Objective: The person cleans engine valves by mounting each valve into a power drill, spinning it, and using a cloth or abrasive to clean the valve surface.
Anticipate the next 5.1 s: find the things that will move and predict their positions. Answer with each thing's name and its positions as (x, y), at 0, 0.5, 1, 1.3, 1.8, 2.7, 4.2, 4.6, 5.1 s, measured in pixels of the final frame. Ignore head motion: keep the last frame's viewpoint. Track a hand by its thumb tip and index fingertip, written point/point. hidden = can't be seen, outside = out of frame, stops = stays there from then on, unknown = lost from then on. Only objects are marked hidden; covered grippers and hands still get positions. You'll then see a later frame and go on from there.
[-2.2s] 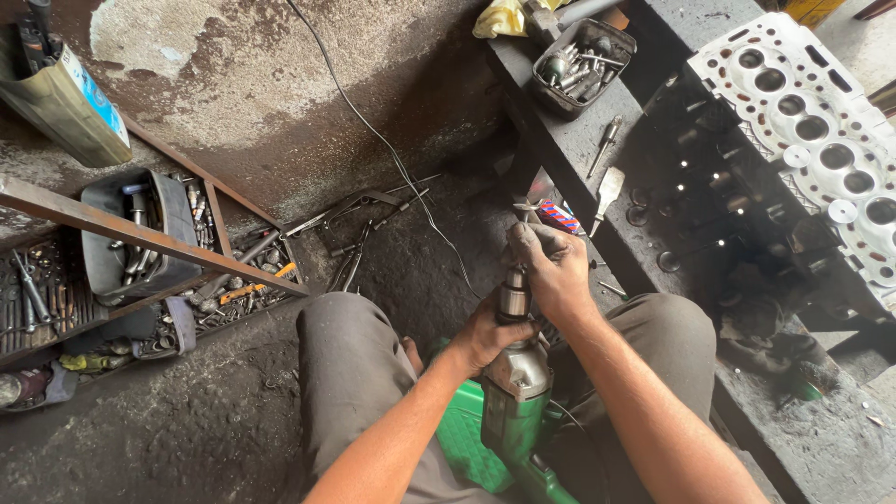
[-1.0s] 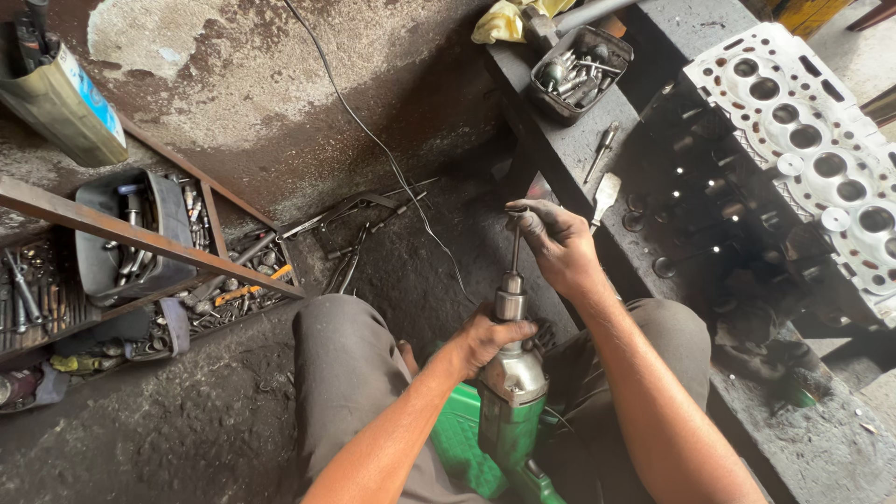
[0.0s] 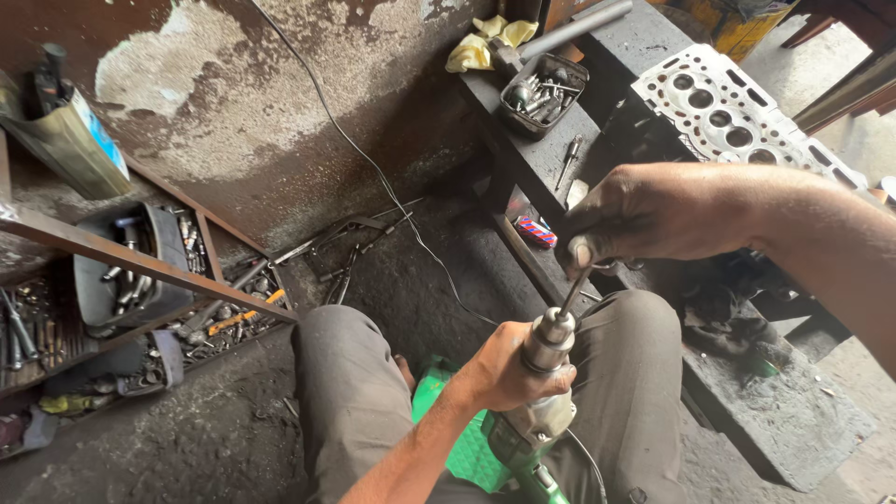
green power drill: (532, 423) (535, 440) (537, 445) (539, 446) (547, 451) (530, 421) (483, 396) (477, 399) (476, 400)
steel engine valve: (577, 284) (579, 330) (576, 333) (584, 337) (604, 346) (519, 270) (424, 263) (420, 266) (416, 268)
small dark abrasive cloth: (588, 241) (598, 293) (598, 304) (608, 307) (628, 308) (720, 273) hidden hidden hidden
left hand: (572, 376)/(564, 359) (575, 400)/(560, 384) (580, 405)/(564, 388) (580, 412)/(562, 393) (589, 413)/(574, 393) (545, 374)/(541, 371) (469, 317)/(468, 315) (467, 318)/(462, 316) (471, 318)/(459, 315)
right hand: (581, 249)/(599, 265) (585, 318)/(578, 328) (566, 296)/(587, 289) (580, 315)/(598, 334) (601, 333)/(637, 339) (707, 278)/(711, 267) (472, 424)/(465, 338) (469, 420)/(457, 365) (465, 421)/(459, 367)

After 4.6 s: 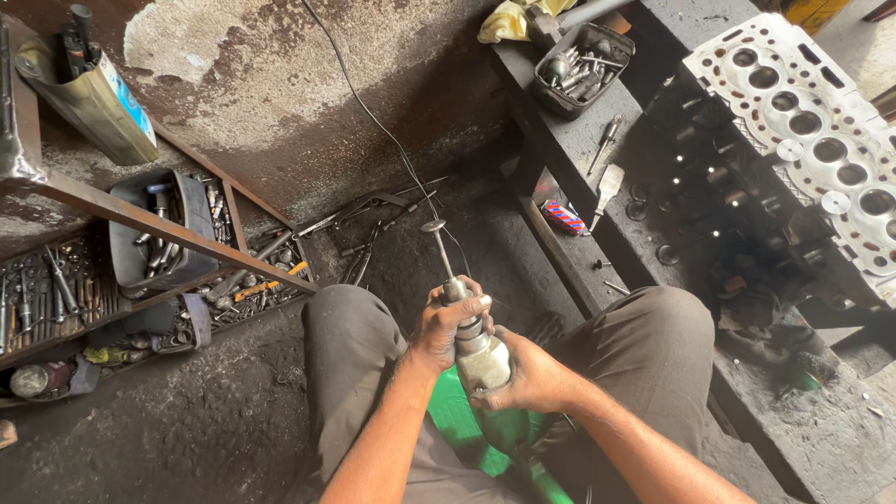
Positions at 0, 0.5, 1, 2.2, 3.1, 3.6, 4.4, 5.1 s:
green power drill: (489, 384) (487, 384) (496, 381) (510, 395) (521, 399) (520, 402) (518, 407) (520, 410)
steel engine valve: (440, 245) (435, 247) (466, 241) (508, 195) (745, 158) (774, 180) (764, 197) (738, 199)
left hand: (483, 302)/(479, 298) (488, 301)/(476, 297) (505, 298)/(499, 304) (526, 216)/(524, 220) (746, 166)/(744, 156) (797, 194)/(766, 172) (814, 215)/(763, 188) (806, 219)/(735, 196)
right hand: (478, 403)/(471, 347) (475, 404)/(474, 349) (488, 398)/(475, 352) (490, 349)/(487, 345) (485, 347)/(467, 324) (485, 347)/(475, 340) stops

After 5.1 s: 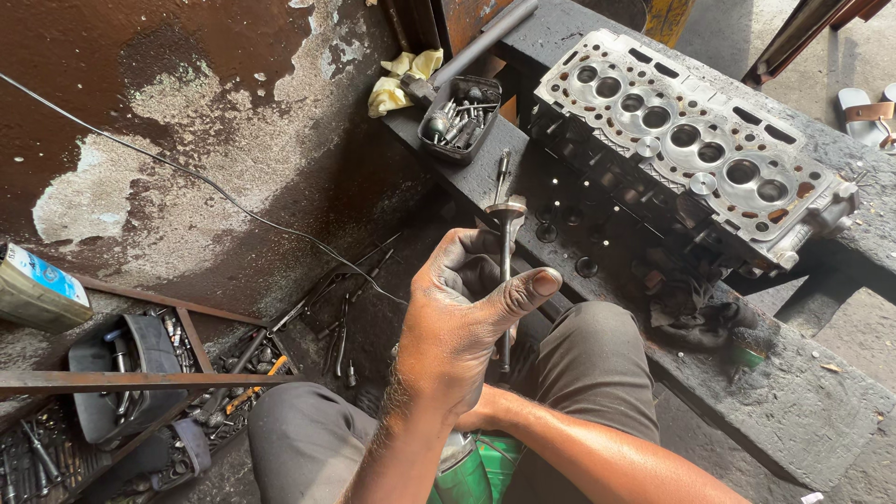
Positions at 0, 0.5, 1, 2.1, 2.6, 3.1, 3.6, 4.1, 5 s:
green power drill: (461, 473) (461, 472) (447, 462) (443, 462) (445, 468) (414, 406) (399, 392) (402, 389) (458, 422)
steel engine valve: (505, 266) (503, 270) (384, 273) (384, 311) (389, 315) (295, 306) (266, 302) (265, 312) (402, 287)
left hand: (552, 278)/(516, 257) (554, 276)/(512, 261) (391, 265)/(397, 264) (387, 340)/(401, 332) (421, 374)/(429, 340) (360, 330)/(363, 334) (315, 317)/(327, 319) (329, 320)/(326, 322) (434, 344)/(443, 350)
right hand: (418, 421)/(406, 413) (419, 424)/(405, 413) (414, 426)/(405, 421) (410, 426)/(421, 421) (415, 427)/(415, 416) (465, 471)/(448, 383) (449, 406)/(421, 363) (458, 399)/(426, 355) outside/(497, 439)

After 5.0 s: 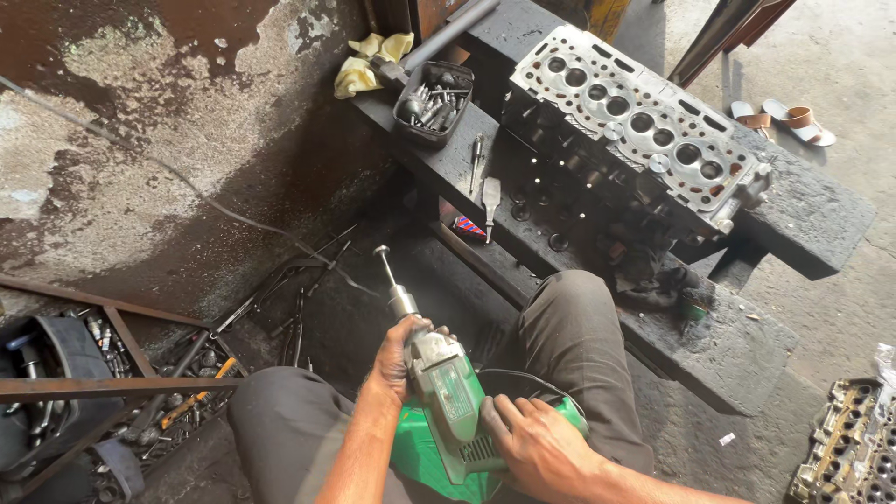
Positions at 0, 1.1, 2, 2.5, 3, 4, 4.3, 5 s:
green power drill: (449, 392) (451, 401) (454, 421) (453, 424) (454, 424) (461, 418) stops
steel engine valve: (386, 265) (379, 255) (391, 258) (389, 261) (396, 263) (419, 276) stops
small dark abrasive cloth: hidden hidden hidden (641, 266) (424, 241) (408, 257) stops
left hand: (421, 319)/(428, 326) (423, 323)/(429, 327) (427, 336)/(436, 336) (427, 340)/(436, 340) (431, 352)/(436, 350) (446, 351)/(454, 349) stops
right hand: (504, 477)/(488, 402) (549, 413)/(525, 370) (631, 255)/(661, 252) (629, 257)/(663, 273) (418, 227)/(416, 231) (393, 250)/(390, 255) stops

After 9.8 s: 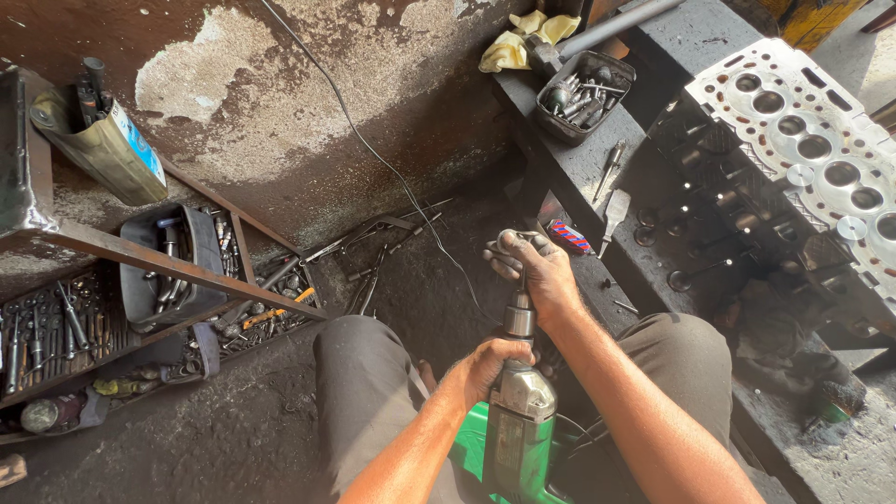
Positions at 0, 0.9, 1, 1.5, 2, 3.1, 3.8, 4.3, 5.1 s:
steel engine valve: (522, 270) (523, 270) (523, 270) (521, 269) (521, 270) (522, 271) (518, 251) (520, 253) (514, 268)
small dark abrasive cloth: (521, 244) (522, 239) (522, 241) (520, 241) (521, 241) (521, 241) (727, 290) (749, 304) (535, 232)
right hand: (509, 235)/(505, 237) (509, 234)/(507, 234) (510, 234)/(507, 236) (504, 239)/(500, 235) (507, 232)/(502, 235) (506, 230)/(501, 236) (712, 288)/(727, 273) (720, 302)/(758, 293) (511, 252)/(512, 229)

